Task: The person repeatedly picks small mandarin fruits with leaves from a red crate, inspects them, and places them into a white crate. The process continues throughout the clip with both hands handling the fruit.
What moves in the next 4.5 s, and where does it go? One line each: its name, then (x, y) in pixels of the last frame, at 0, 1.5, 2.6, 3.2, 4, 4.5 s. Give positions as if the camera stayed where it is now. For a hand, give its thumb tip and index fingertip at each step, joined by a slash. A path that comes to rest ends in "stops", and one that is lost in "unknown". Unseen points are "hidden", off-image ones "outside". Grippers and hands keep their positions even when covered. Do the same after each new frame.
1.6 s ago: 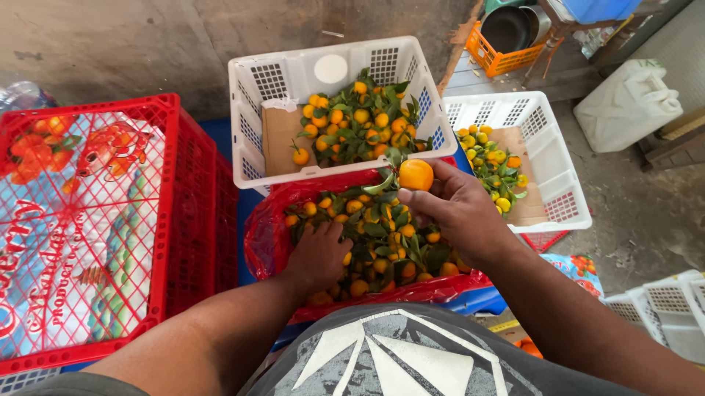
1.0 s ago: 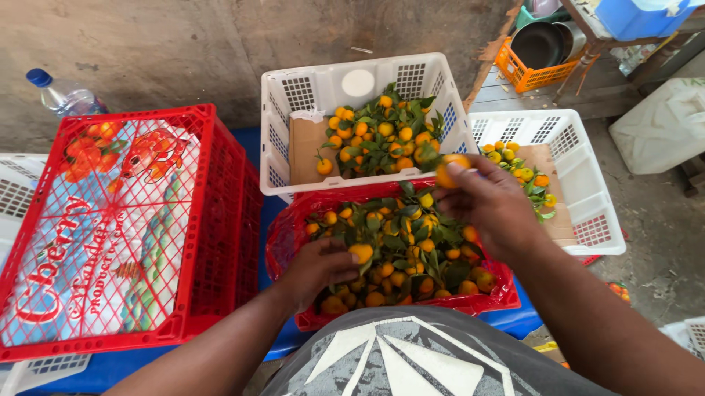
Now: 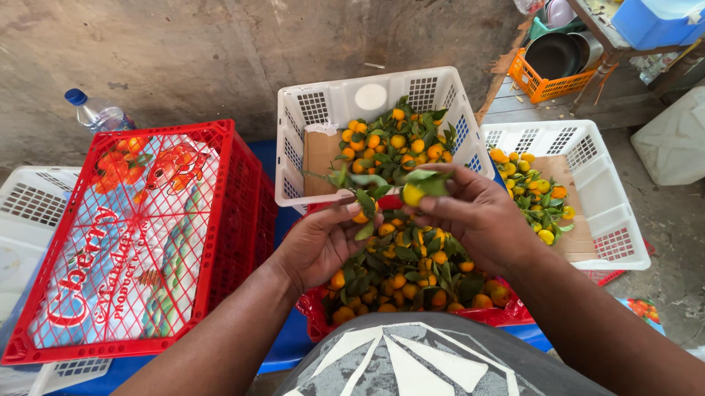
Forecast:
orange mandarin on leafy sprig: (362, 211) (399, 178) hidden hidden hidden hidden
yellow-orange mandarin: hidden hidden hidden hidden (443, 234) (425, 199)
yellow mandarin with leaves: hidden hidden hidden hidden (423, 208) (394, 196)
left hand: (355, 206)/(366, 197) (380, 182)/(400, 183) (365, 258)/(370, 263) (385, 253)/(389, 255) (423, 234)/(421, 244) (388, 177)/(418, 219)
right hand: (431, 201)/(421, 173) (412, 194)/(416, 171) (493, 295)/(486, 285) (513, 224)/(499, 215) (450, 246)/(447, 215) (428, 218)/(430, 184)

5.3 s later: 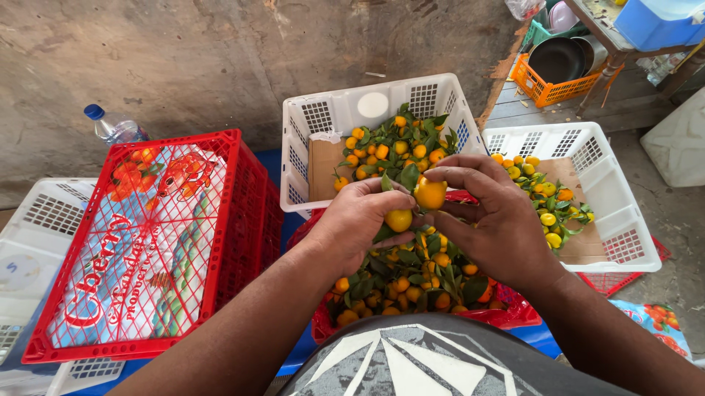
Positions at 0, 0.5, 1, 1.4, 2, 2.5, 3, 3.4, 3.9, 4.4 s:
yellow-orange mandarin: (430, 192) (479, 201) hidden hidden hidden hidden hidden hidden hidden hidden
yellow mandarin with leaves: (399, 218) (403, 209) (407, 201) (430, 178) (494, 185) hidden hidden hidden hidden hidden
yellow-orange mandarin with large leaves: hidden hidden hidden hidden hidden hidden hidden (452, 220) (420, 201) (400, 199)
small yellow mandarin with leaves: hidden hidden hidden hidden hidden hidden hidden (482, 247) (461, 219) (485, 182)
left hand: (410, 197)/(414, 194) (389, 218)/(392, 211) (389, 187)/(398, 179) (361, 173)/(390, 179) (368, 201)/(379, 210) (384, 232)/(389, 237) (379, 242)/(383, 247) (450, 241)/(442, 201) (414, 200)/(422, 180) (384, 196)/(395, 193)
right hand: (437, 211)/(430, 175) (495, 176)/(473, 189) (402, 218)/(418, 185) (453, 175)/(435, 174) (505, 171)/(491, 177) (490, 198)/(482, 211) (431, 249)/(436, 236) (477, 212)/(450, 224) (477, 206)/(451, 201) (507, 181)/(483, 177)

